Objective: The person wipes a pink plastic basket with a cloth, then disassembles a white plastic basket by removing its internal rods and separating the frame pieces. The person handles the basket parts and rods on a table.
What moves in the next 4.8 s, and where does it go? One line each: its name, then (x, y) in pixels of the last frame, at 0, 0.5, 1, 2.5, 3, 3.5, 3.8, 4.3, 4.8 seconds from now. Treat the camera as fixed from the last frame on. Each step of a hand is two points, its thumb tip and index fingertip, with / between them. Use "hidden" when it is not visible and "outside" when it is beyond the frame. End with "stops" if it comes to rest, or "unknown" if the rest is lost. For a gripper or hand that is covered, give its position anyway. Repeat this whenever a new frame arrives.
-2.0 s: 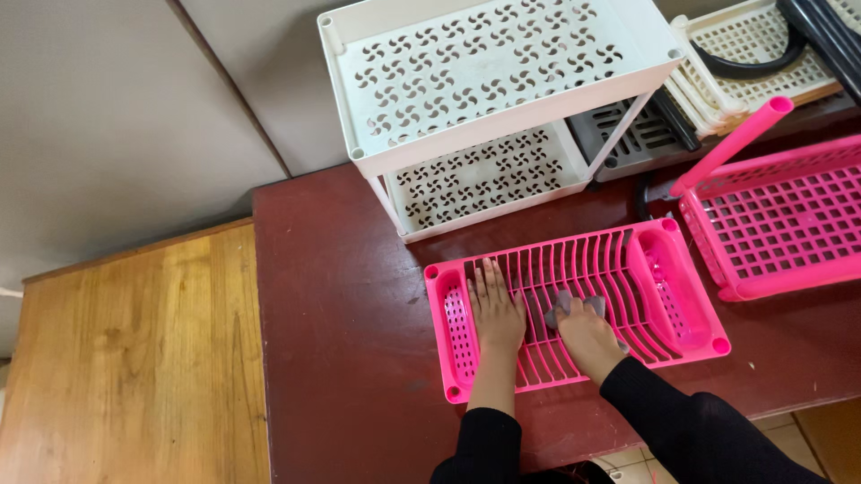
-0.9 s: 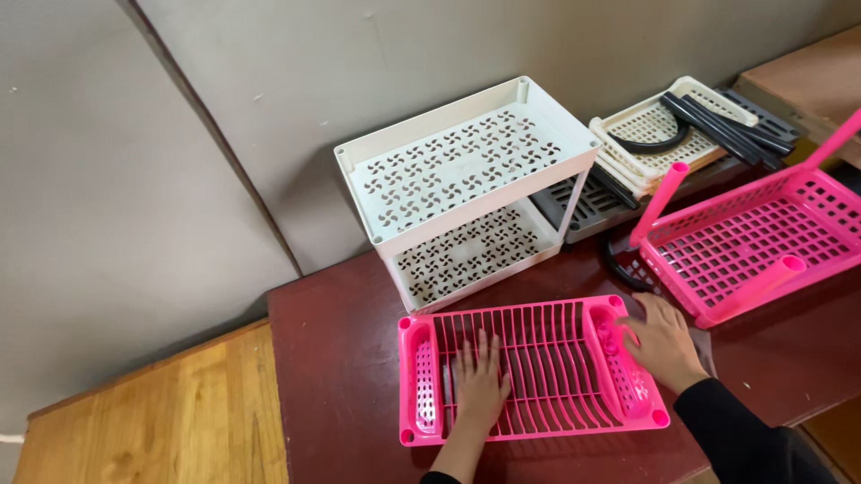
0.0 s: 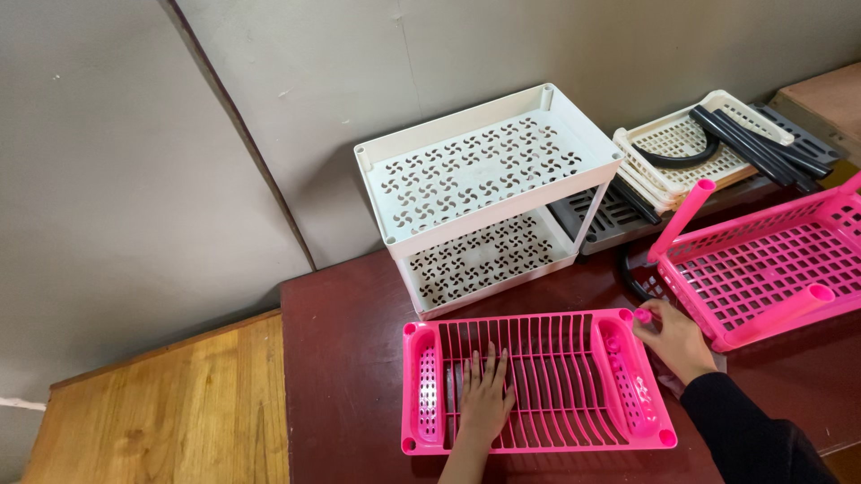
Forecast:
small pink cap: (642, 316) (625, 313) stops
left hand: (513, 388)/(502, 351) (513, 389)/(502, 351) (516, 392)/(502, 350) (518, 393)/(504, 350) (516, 394)/(503, 350) (518, 393)/(505, 349) (517, 390)/(506, 348) (518, 388)/(503, 348) (519, 371)/(509, 346)
right hand: (635, 328)/(644, 309) (623, 319)/(617, 303) (624, 321)/(618, 304) (627, 319)/(629, 304) (622, 318)/(635, 309) (625, 316)/(643, 312) (620, 316)/(637, 311) (611, 343)/(617, 328) (572, 347)/(574, 324)

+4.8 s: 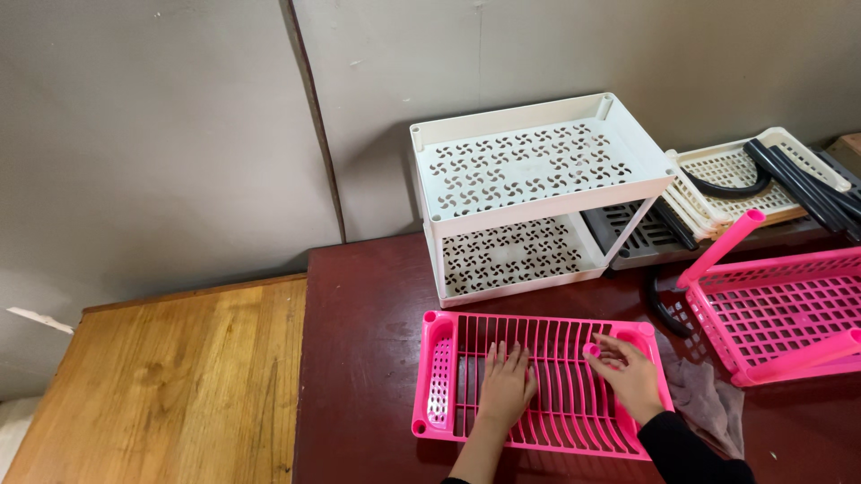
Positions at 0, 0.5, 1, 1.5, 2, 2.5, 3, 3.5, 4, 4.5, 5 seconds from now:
small pink cap: (592, 350) (533, 359) (397, 314) (386, 311) (387, 309) (392, 307) (389, 306) (388, 307) (382, 306) (380, 311) (379, 316)
left hand: (531, 370)/(524, 346) (550, 360)/(550, 357) (447, 315)/(439, 301) (433, 314)/(438, 302) (436, 306)/(432, 313) (436, 317)/(437, 310) (437, 318)/(439, 308) (435, 321)/(435, 311) (430, 316)/(434, 309) (430, 320)/(435, 319) (441, 319)/(439, 320)
right hand: (588, 357)/(594, 335) (557, 371)/(555, 350) (549, 400)/(559, 357) stops

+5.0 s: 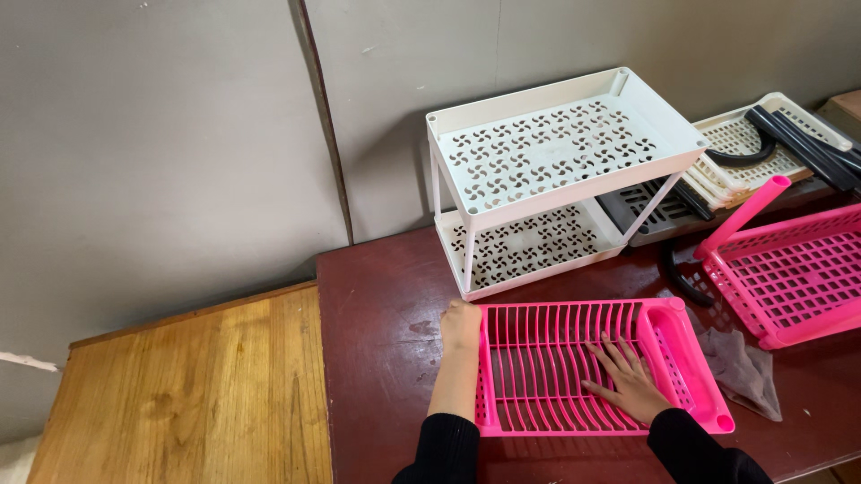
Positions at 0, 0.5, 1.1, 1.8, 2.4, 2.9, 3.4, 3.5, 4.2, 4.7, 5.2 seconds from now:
pink slatted dish rack tray: (587, 368) (586, 367) (578, 367) (574, 346) (556, 336) stops
small pink cap: hidden hidden hidden (681, 332) (704, 351) (697, 352) stops
left hand: (460, 313)/(458, 314) (464, 331)/(454, 298) (459, 331)/(448, 303) (451, 318)/(442, 295) (569, 361)/(553, 324) stops
right hand: (585, 387)/(589, 343) (587, 389)/(592, 346) (666, 351)/(662, 349) (671, 337)/(676, 316) (697, 353)/(704, 329) (687, 355)/(686, 335) (686, 359)/(690, 349) (691, 358)/(687, 349) (688, 352)/(684, 349) (694, 360)/(687, 343) (681, 358)/(700, 343)

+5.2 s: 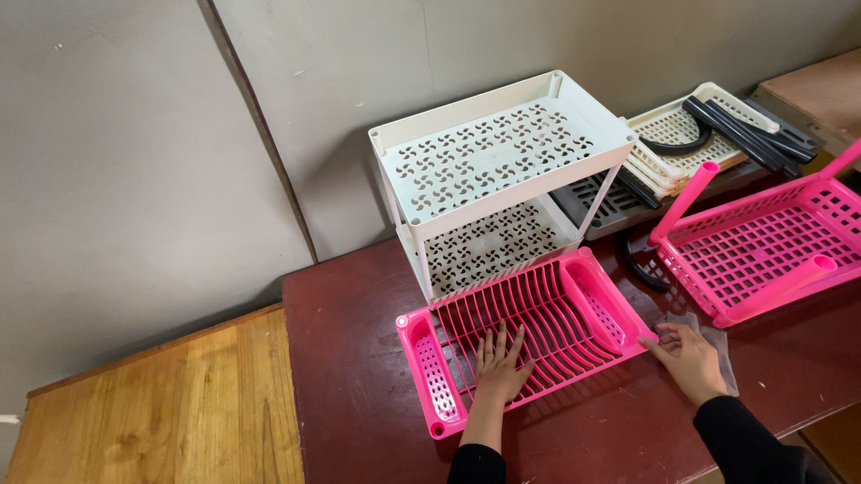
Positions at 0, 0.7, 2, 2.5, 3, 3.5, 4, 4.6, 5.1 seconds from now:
pink slatted dish rack tray: (522, 339) (524, 339) (521, 336) (525, 328) (521, 326) (534, 323) (528, 323) (544, 338) (549, 340)
small pink cap: (650, 339) (651, 338) (641, 329) (648, 339) (657, 352) (669, 367) stops
small pink cap: hidden hidden hidden hidden hidden (538, 312) (483, 352) (429, 406) (433, 405)
left hand: (534, 359)/(521, 325) (535, 359)/(522, 325) (534, 357)/(518, 323) (534, 355)/(519, 321) (533, 352)/(518, 321) (528, 314)/(528, 305) (484, 343)/(482, 345) (429, 408)/(431, 391) (427, 405)/(436, 388)
right hand: (645, 344)/(662, 327) (655, 345)/(655, 328) (633, 323)/(650, 351) (588, 289)/(577, 272) (578, 287)/(572, 273) (540, 322)/(547, 294) (547, 367)/(541, 343) (551, 372)/(548, 358) (556, 412)/(555, 364)

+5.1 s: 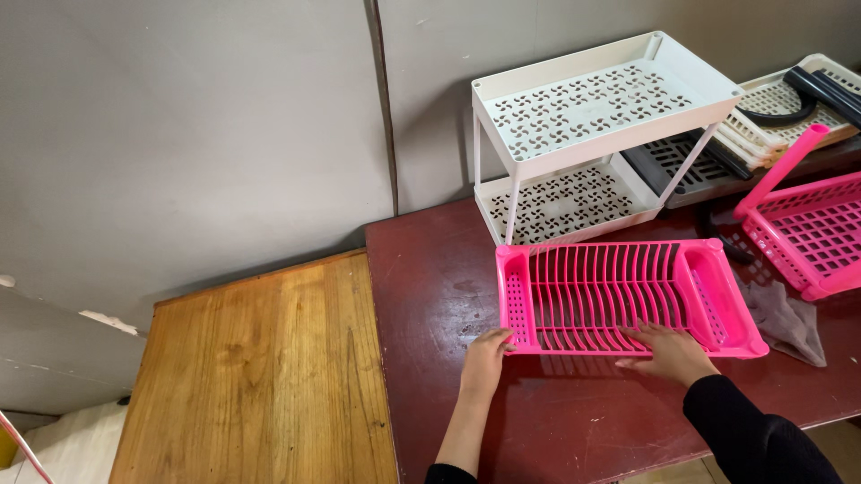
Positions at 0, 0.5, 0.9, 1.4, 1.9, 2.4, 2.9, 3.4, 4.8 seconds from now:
left hand: (503, 343)/(512, 328) (507, 351)/(517, 339) (507, 352)/(511, 339) (506, 352)/(515, 342) (508, 351)/(509, 342) (517, 350)/(516, 337) (522, 352)/(501, 347) stops
right hand: (621, 369)/(622, 325) (643, 357)/(624, 325) (641, 356)/(623, 325) (627, 353)/(623, 324) (623, 352)/(623, 325) (623, 353)/(622, 326) (650, 356)/(622, 325) (626, 352)/(623, 325) (658, 351)/(619, 323)

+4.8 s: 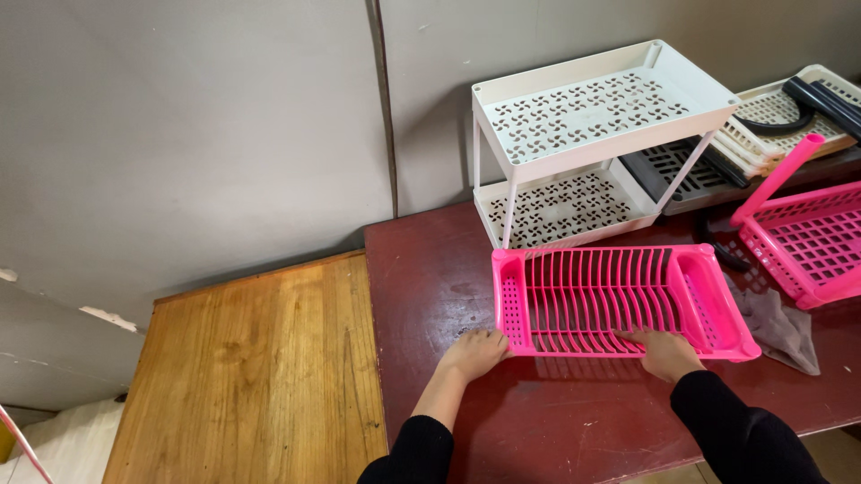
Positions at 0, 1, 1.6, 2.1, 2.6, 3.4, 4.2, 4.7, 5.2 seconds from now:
pink slatted dish rack tray: (616, 302) (654, 311) (807, 269) outside outside outside outside outside outside
pink lattice basket with upright rods: (814, 241) (814, 241) (814, 241) (814, 241) (814, 241) outside outside stops
left hand: (513, 355)/(495, 345) (523, 325)/(515, 315) (632, 317)/(629, 306) (790, 276)/(783, 259) outside (849, 260)/(827, 255) (850, 169)/(828, 153) (846, 166)/(818, 150) (850, 170)/(824, 155)
right hand: (652, 355)/(614, 326) (706, 378)/(670, 355) outside outside outside outside outside outside outside

